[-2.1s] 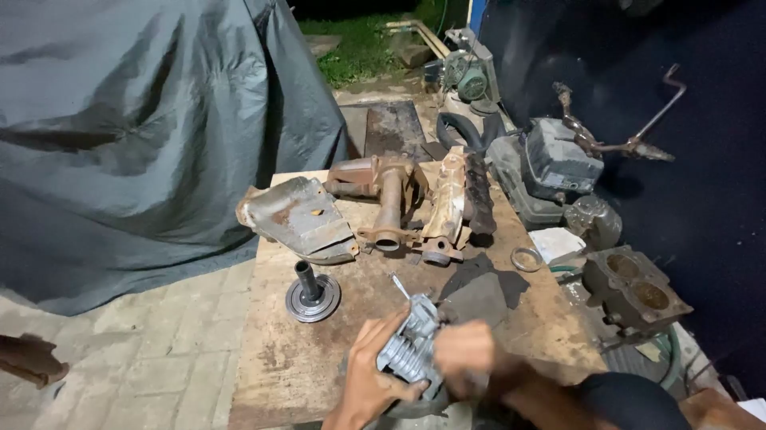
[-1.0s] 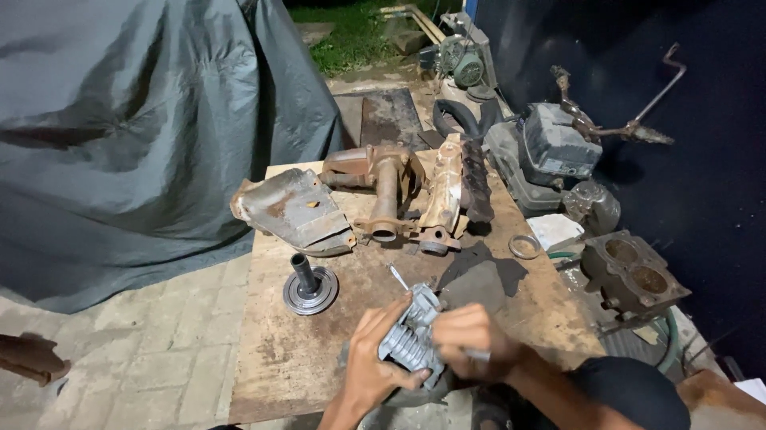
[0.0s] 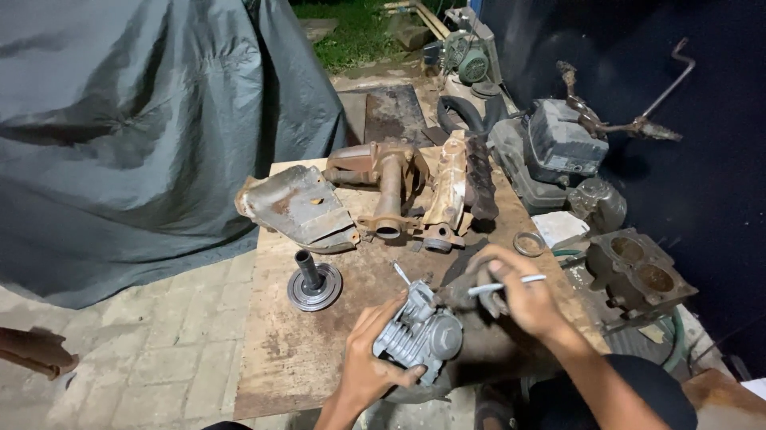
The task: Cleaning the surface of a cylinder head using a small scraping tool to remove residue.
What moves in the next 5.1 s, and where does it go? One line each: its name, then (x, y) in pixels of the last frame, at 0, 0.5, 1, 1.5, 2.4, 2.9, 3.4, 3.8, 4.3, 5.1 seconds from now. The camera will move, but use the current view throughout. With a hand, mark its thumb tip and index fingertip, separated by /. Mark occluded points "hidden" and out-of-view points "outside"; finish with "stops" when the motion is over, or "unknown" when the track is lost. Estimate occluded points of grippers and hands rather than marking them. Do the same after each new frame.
silver finned cylinder head: (418, 336) (410, 327) (396, 316) (392, 311) (411, 317) (409, 318) (408, 321) (396, 314) (406, 320) (406, 320)
round gray metal cap: (445, 336) (435, 320) (419, 298) (415, 293) (437, 310) (435, 314) (435, 316) (419, 299) (433, 310) (432, 311)
left hand: (429, 370)/(403, 297) (424, 356)/(388, 292) (407, 325)/(378, 281) (396, 315)/(377, 276) (423, 339)/(390, 284) (420, 343)/(387, 285) (418, 344)/(388, 286) (400, 328)/(375, 280) (415, 342)/(385, 286) (412, 342)/(387, 284)
right hand: (491, 263)/(469, 275) (455, 305)/(436, 296) (416, 298)/(433, 297) (424, 303)/(430, 291) (423, 331)/(441, 285) (431, 341)/(431, 279) (440, 340)/(423, 298) (426, 339)/(412, 286) (414, 332)/(430, 283) (421, 334)/(431, 274)

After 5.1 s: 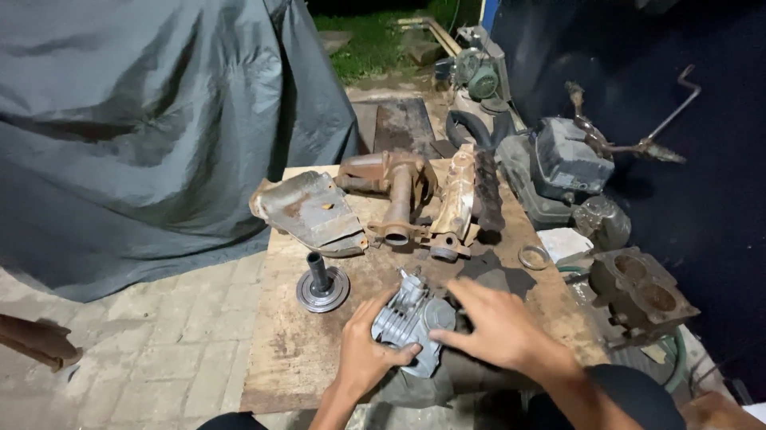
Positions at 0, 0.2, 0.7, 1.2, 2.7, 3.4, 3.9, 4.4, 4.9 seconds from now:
small metal scraping tool: hidden hidden hidden hidden (455, 322) (451, 297) (464, 289) (456, 289) (454, 286)
round gray metal cap: (439, 315) (441, 322) (449, 309) (465, 309) stops
left hand: (419, 344)/(395, 288) (420, 347)/(396, 288) (402, 332)/(380, 283) (405, 344)/(383, 287) (417, 364)/(391, 298) (427, 384)/(399, 306) (431, 387)/(404, 303) (430, 387)/(400, 303) (427, 377)/(398, 302)
right hand: (428, 336)/(439, 280) (434, 345)/(444, 300) (459, 329)/(437, 291) (477, 286)/(454, 268) (421, 315)/(445, 330) (429, 283)/(439, 310) (444, 273)/(462, 299) (438, 272)/(459, 297) (437, 268)/(455, 300)

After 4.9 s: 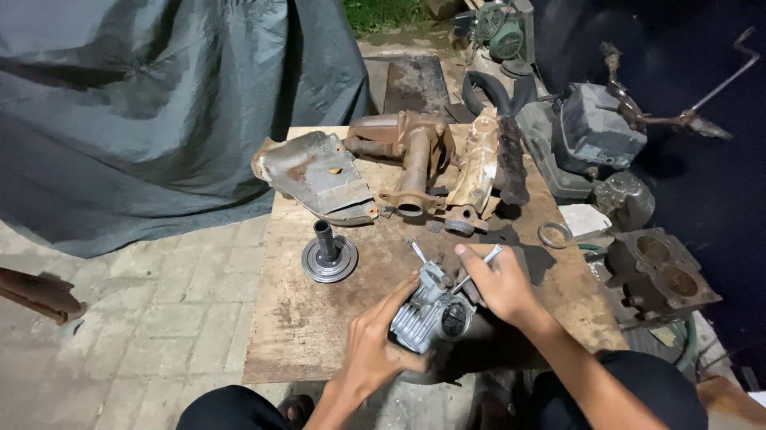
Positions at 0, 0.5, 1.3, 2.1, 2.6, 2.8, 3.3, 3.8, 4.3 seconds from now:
small metal scraping tool: (478, 268) (468, 283) (472, 286) (476, 282) (484, 298) (472, 300) (483, 291) (487, 281) (480, 271)
left hand: (443, 362)/(414, 281) (427, 370)/(409, 281) (435, 355)/(407, 281) (435, 360)/(411, 281) (439, 352)/(414, 281) (440, 367)/(419, 282) (425, 374)/(415, 285) (435, 349)/(414, 281) (433, 348)/(411, 281)
right hand: (459, 247)/(477, 283) (445, 264)/(463, 295) (451, 275)/(457, 303) (457, 268)/(460, 296) (455, 285)/(476, 313) (442, 291)/(469, 320) (486, 285)/(477, 293) (487, 270)/(485, 284) (469, 272)/(477, 275)

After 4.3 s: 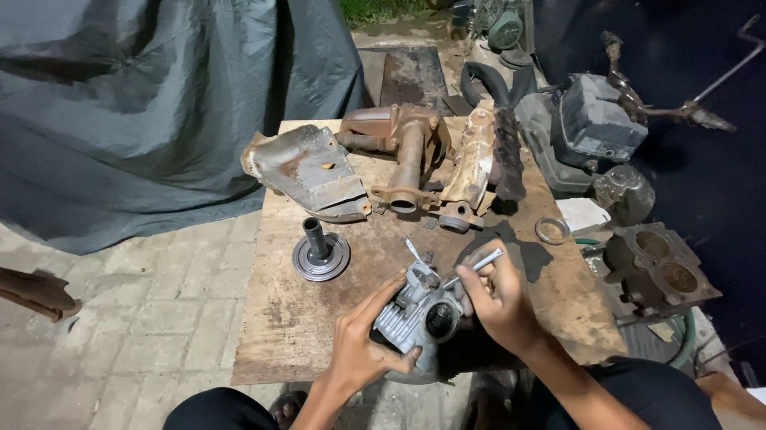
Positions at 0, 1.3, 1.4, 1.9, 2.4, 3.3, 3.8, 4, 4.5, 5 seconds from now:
small metal scraping tool: (472, 269) (468, 286) (453, 307) (473, 280) (486, 268) (473, 284) (477, 282) (496, 272) (484, 273) (473, 279)
left hand: (423, 348)/(400, 280) (421, 350)/(400, 280) (417, 352)/(402, 279) (425, 355)/(404, 281) (425, 362)/(405, 287) (424, 376)/(410, 282) (431, 366)/(411, 279) (422, 386)/(419, 289) (431, 358)/(412, 280) (430, 353)/(409, 280)
right hand: (460, 270)/(468, 272) (451, 296)/(457, 298) (437, 315)/(438, 308) (463, 284)/(468, 281) (477, 270)/(484, 271) (458, 292)/(464, 291) (463, 287)/(470, 286) (487, 273)/(493, 276) (477, 274)/(472, 287) (460, 288)/(456, 300)

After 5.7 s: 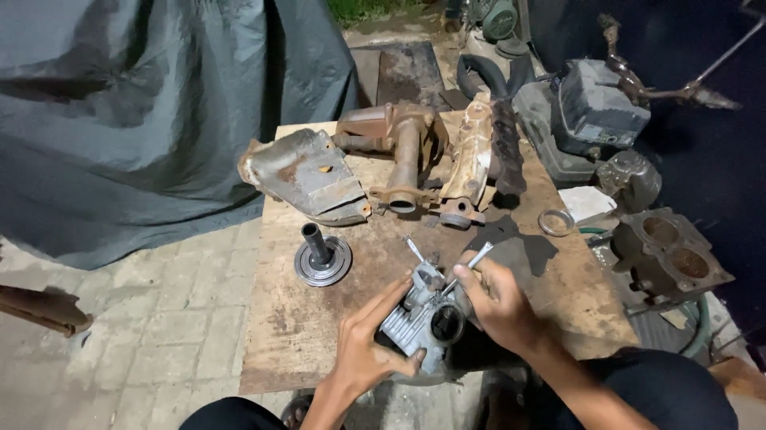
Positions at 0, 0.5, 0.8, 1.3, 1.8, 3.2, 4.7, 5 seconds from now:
small metal scraping tool: (467, 268) (479, 265) (465, 276) (470, 286) (467, 293) (473, 284) (474, 274) (478, 279)
left hand: (429, 354)/(407, 284) (431, 368)/(409, 284) (432, 355)/(407, 284) (429, 351)/(407, 283) (430, 349)/(411, 285) (426, 353)/(408, 288) (410, 349)/(412, 284) (410, 347)/(414, 282)
right hand: (460, 269)/(455, 289) (471, 265)/(465, 285) (456, 280)/(449, 297) (453, 296)/(449, 307) (449, 302)/(457, 322) (461, 289)/(467, 312) (484, 290)/(477, 289) (481, 289)/(479, 291)

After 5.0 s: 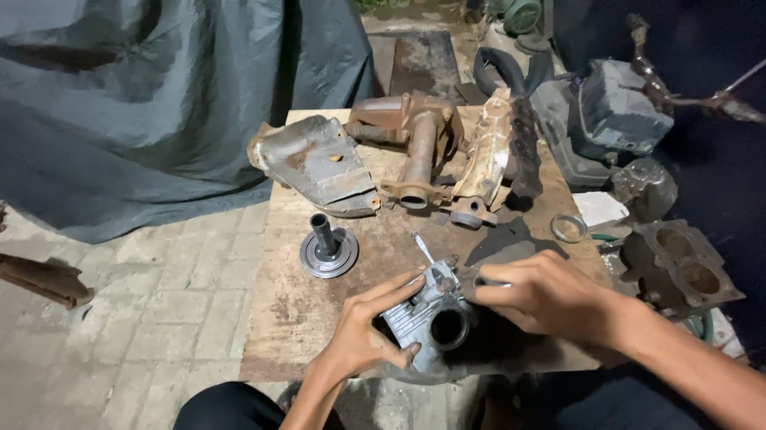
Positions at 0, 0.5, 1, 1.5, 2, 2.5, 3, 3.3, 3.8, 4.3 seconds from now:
small metal scraping tool: (488, 283) (493, 286) (485, 286) (479, 308) (480, 294) (486, 290) (498, 292) (535, 275) (470, 278) (453, 271)
left hand: (414, 347)/(422, 282) (415, 349)/(430, 278) (414, 351)/(432, 282) (416, 358)/(434, 286) (415, 344)/(429, 277) (414, 345)/(426, 280) (421, 356)/(434, 292) (425, 350)/(411, 283) (440, 360)/(399, 285) (435, 373)/(396, 284)
right hand: (491, 294)/(489, 296) (492, 291)/(481, 302) (487, 299)/(459, 292) (478, 321)/(447, 314) (475, 304)/(456, 307) (489, 296)/(491, 308) (507, 298)/(492, 299) (515, 279)/(515, 275) (459, 274)/(460, 290) (438, 279)/(441, 287)

